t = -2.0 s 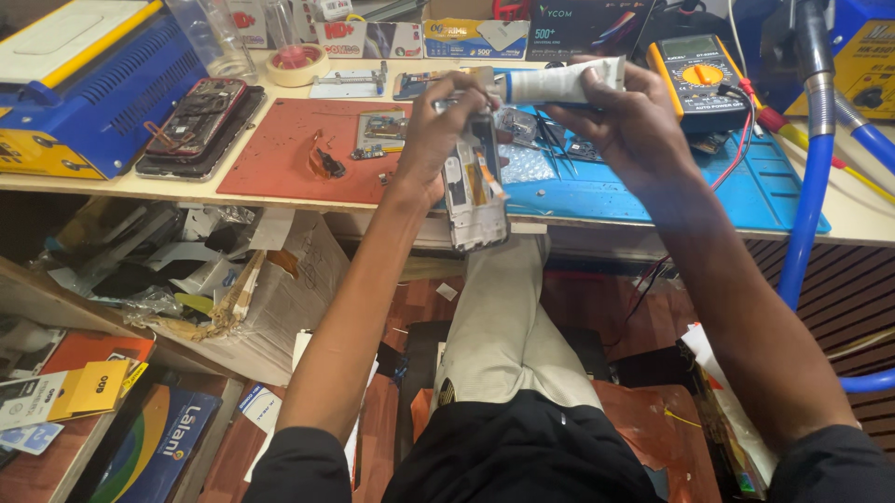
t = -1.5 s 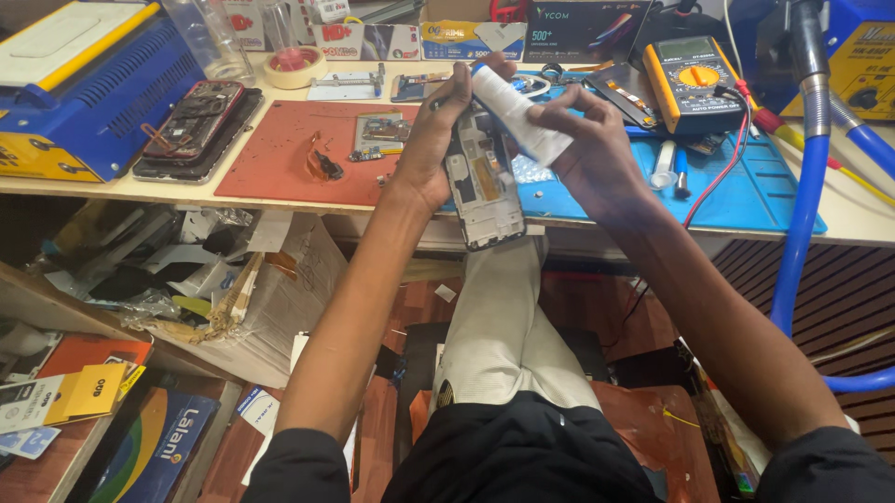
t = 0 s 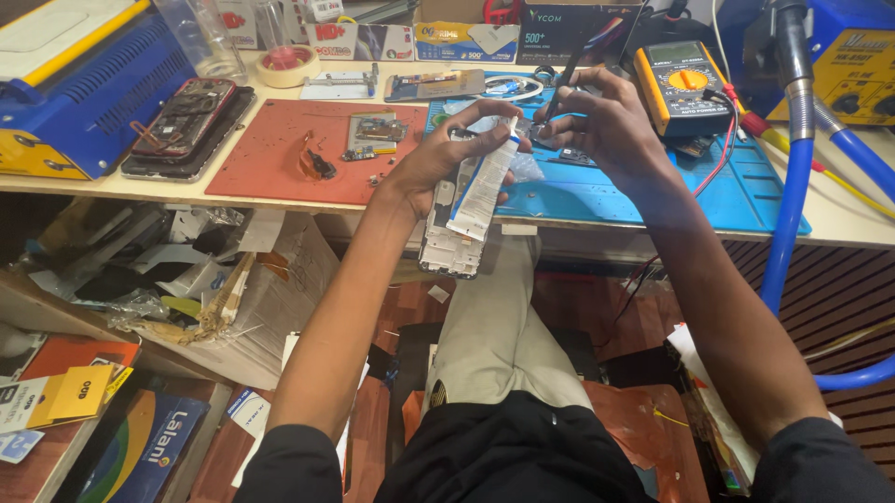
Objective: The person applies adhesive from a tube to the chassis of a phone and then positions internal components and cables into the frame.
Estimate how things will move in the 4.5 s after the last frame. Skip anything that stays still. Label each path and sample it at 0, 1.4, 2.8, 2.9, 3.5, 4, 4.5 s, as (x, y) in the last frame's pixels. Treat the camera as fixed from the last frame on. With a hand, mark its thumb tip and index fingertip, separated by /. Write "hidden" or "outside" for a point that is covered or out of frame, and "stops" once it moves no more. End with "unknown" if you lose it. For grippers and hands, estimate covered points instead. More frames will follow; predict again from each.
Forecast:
black tweezers: (562, 87) (586, 74) (571, 86) (571, 86) (576, 87) stops
right hand: (567, 94)/(563, 84) (558, 93)/(563, 75) (541, 104)/(548, 90) (538, 104)/(546, 90) (545, 98)/(550, 85) stops

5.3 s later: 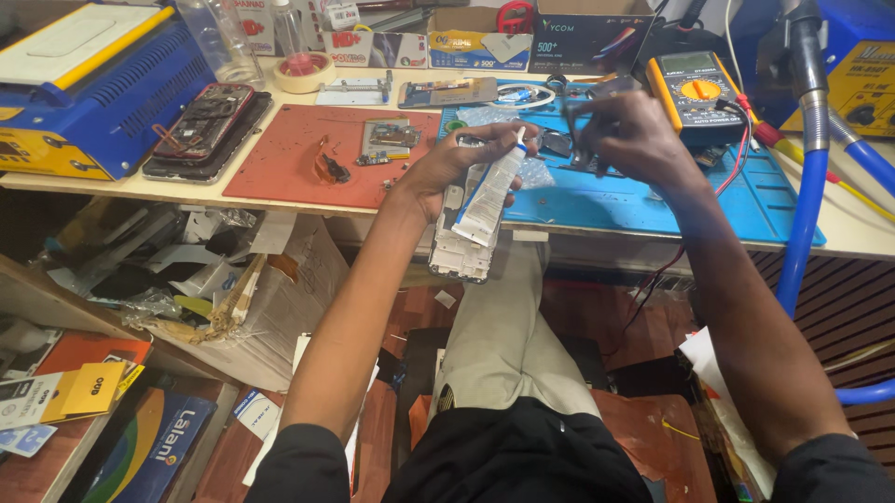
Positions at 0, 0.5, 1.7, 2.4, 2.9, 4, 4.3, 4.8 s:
open phone chassis: (466, 212) (488, 190) (496, 191) stops
white adhesive tube: (491, 193) (510, 156) (566, 98) (563, 107) (551, 114) (545, 119) (543, 119) (549, 111)
black tweezers: (575, 129) hidden (553, 151) stops
left hand: (506, 139)/(532, 130) (494, 107)/(506, 89) (508, 145)/(515, 108) (517, 159)/(521, 101) (520, 162)/(526, 97) (518, 162)/(526, 99) stops
right hand: (588, 133)/(573, 111) (533, 145)/(531, 128) (569, 114)/(563, 85) (579, 106)/(563, 85) (565, 114)/(546, 94) (566, 114)/(540, 96) (562, 112)/(539, 95) (564, 106)/(548, 83)

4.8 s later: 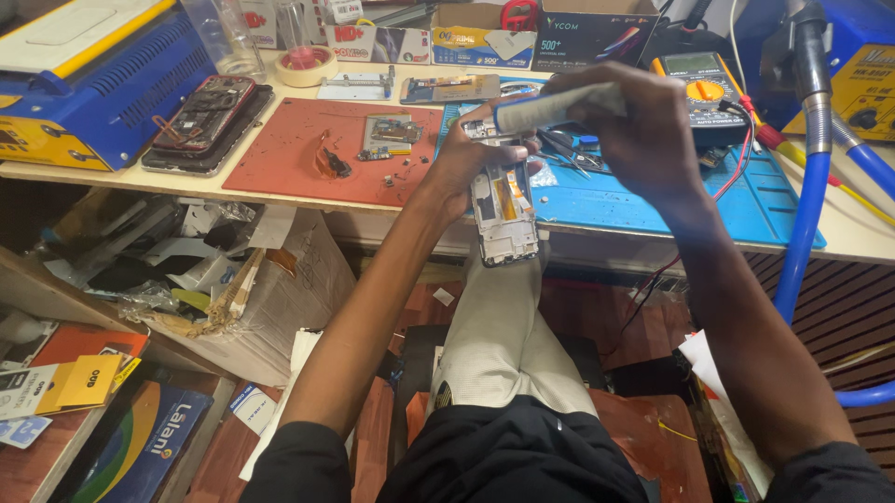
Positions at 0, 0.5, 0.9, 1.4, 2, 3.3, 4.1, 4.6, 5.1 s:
open phone chassis: (501, 193) (497, 191) (480, 183) (492, 180) (495, 180) (520, 195) stops
white adhesive tube: (557, 108) (612, 77) (581, 124) (565, 161) (582, 174) stops
left hand: (523, 157)/(530, 102) (518, 143)/(526, 97) (488, 141)/(504, 116) (503, 147)/(506, 114) (511, 147)/(509, 110) (547, 164)/(544, 135) (545, 167)/(550, 133) stops
right hand: (572, 103)/(556, 79) (613, 81)/(625, 66) (577, 138)/(585, 111) (557, 186)/(553, 174) (567, 156)/(562, 145) (536, 137)/(547, 121) (538, 147)/(532, 137) (541, 141)/(535, 134) (545, 138)/(536, 133)

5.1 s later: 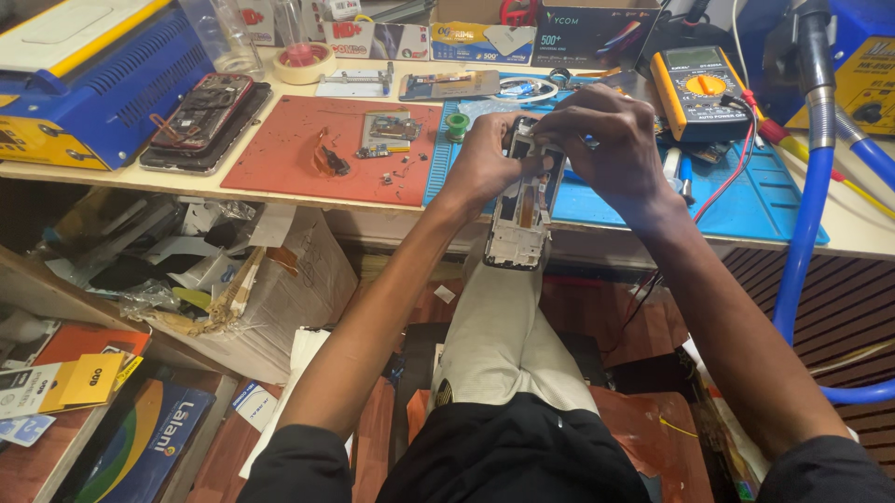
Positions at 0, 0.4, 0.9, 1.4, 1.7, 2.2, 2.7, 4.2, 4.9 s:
open phone chassis: (524, 194) (525, 195) (521, 202) (518, 203) (518, 205) (526, 207) (521, 205) (574, 81) (534, 89)
left hand: (555, 164)/(558, 132) (552, 164)/(555, 138) (557, 172)/(567, 119) (548, 169)/(564, 134) (547, 175)/(561, 143) (554, 180)/(566, 144) (552, 183)/(568, 140) (554, 126)/(562, 103) (501, 102)/(503, 100)
right hand: (550, 133)/(541, 127) (553, 126)/(540, 113) (540, 141)/(538, 119) (534, 145)/(535, 127) (535, 146)/(537, 131) (544, 149)/(542, 133) (550, 145)/(542, 134) (650, 68)/(637, 66) (597, 113)/(579, 99)

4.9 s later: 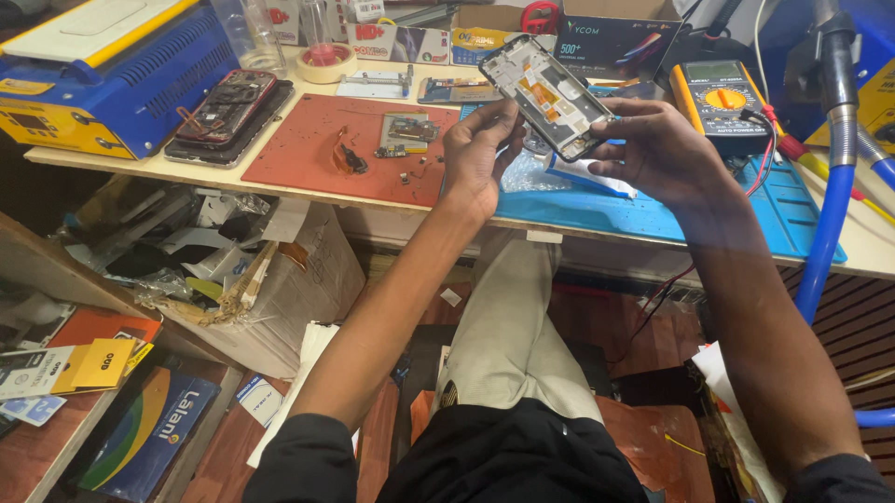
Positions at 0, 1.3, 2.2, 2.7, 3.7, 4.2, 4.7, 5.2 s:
open phone chassis: (547, 98) (570, 70) (539, 77) (539, 85) (527, 100) (356, 23) (361, 35) (510, 78)
small phone component: (390, 152) (390, 152) (390, 152) (390, 152) (390, 152) (390, 152) (455, 141) (522, 130)
left hand: (513, 109)/(515, 107) (526, 121)/(512, 91) (541, 110)/(548, 99) (534, 113)/(544, 101) (509, 107)/(529, 100) (318, 19)/(374, 28) (324, 36)/(372, 44) (477, 77)/(526, 79)
right hand: (610, 123)/(592, 108) (620, 107)/(607, 84) (580, 135)/(581, 106) (583, 137)/(573, 107) (604, 118)/(595, 102) (495, 156)/(487, 143) (396, 150)/(401, 126) (573, 134)/(580, 127)

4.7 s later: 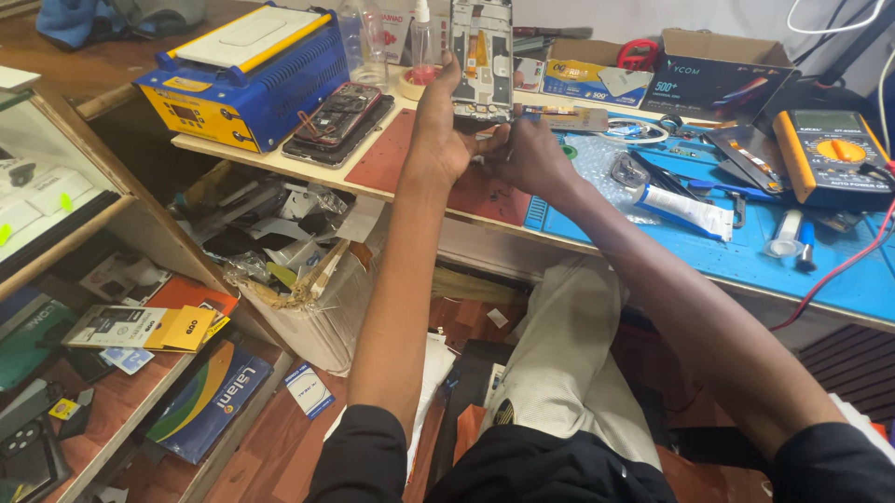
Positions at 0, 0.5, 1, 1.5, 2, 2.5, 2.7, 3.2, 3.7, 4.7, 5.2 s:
open phone chassis: (481, 56) (618, 108) (660, 125) (661, 126) (652, 125) (651, 124) (645, 123) (648, 120) (644, 123) stops
small phone component: (547, 163) (617, 159) (696, 155) (694, 160) (712, 148) (721, 150) (716, 142) (705, 152) (725, 144) (711, 149) (709, 154)
left hand: (449, 54)/(488, 64) (586, 104)/(634, 110) (621, 127)/(680, 138) (621, 127)/(677, 138) (616, 125)/(668, 128) (621, 127)/(661, 124) (619, 126)/(656, 124) (621, 126)/(659, 126) (619, 126)/(654, 122) (616, 123)/(670, 136) (612, 123)/(664, 132)
right hand: (490, 163)/(498, 141) (672, 168)/(681, 163) (690, 161)/(699, 156) (687, 167)/(692, 158) (718, 155)/(712, 144) (726, 156)/(721, 146) (719, 151)/(716, 140) (707, 160)/(705, 149) (728, 150)/(726, 140) (718, 154)/(708, 146) (713, 158)/(708, 150)

